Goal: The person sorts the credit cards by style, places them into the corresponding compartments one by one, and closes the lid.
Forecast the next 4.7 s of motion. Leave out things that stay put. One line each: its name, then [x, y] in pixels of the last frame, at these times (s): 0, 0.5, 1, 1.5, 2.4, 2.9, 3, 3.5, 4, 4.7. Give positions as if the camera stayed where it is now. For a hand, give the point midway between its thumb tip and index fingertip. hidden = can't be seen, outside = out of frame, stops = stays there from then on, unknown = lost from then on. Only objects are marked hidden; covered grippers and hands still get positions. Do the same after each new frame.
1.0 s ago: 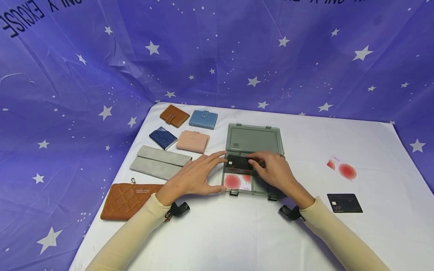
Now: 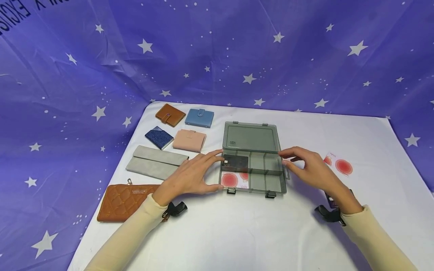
red and white credit card: [339, 165] [339, 165] [338, 164] [339, 164] [321, 159] [280, 162] [273, 163] [242, 177] [234, 180] [234, 180]
right hand: [282, 160] [328, 163] [346, 168] [348, 169] [335, 156] [291, 159] [283, 161] [249, 175] [242, 178] [246, 179]

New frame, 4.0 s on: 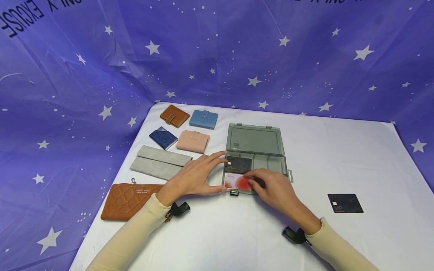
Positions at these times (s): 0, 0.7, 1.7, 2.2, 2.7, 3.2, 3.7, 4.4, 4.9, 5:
black credit card: [345, 203] [345, 203] [345, 203] [345, 203] [347, 203] [340, 196] [310, 169] [254, 161] [241, 162] [241, 162]
right hand: [246, 180] [249, 181] [333, 189] [349, 203] [352, 206] [347, 190] [318, 164] [260, 155] [247, 160] [246, 161]

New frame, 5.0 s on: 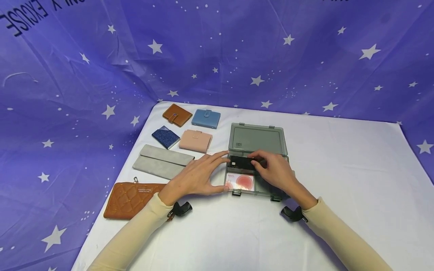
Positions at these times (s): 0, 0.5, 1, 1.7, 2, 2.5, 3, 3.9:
translucent gray compartment box with lid: [258, 164] [258, 164] [258, 164] [258, 164] [261, 162] [263, 162] [261, 172] [262, 173]
left hand: [228, 175] [229, 175] [231, 174] [230, 123] [229, 121] [231, 122] [239, 184] [240, 183]
right hand: [249, 161] [248, 162] [254, 160] [294, 130] [297, 130] [306, 135] [295, 186] [282, 196]

